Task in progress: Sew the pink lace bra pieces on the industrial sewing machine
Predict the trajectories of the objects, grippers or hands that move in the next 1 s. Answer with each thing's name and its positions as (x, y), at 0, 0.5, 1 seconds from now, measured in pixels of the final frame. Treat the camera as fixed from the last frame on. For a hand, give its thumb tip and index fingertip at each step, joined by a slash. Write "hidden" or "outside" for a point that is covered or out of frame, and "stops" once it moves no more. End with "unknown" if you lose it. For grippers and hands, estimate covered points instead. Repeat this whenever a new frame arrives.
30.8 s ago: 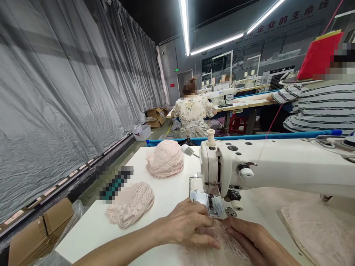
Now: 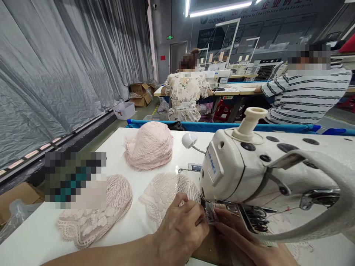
left hand: (201, 219)/(202, 227) (204, 220)/(202, 229) (212, 222)/(215, 220)
right hand: (229, 235)/(214, 219) (233, 237)/(220, 222) (226, 233)/(215, 230)

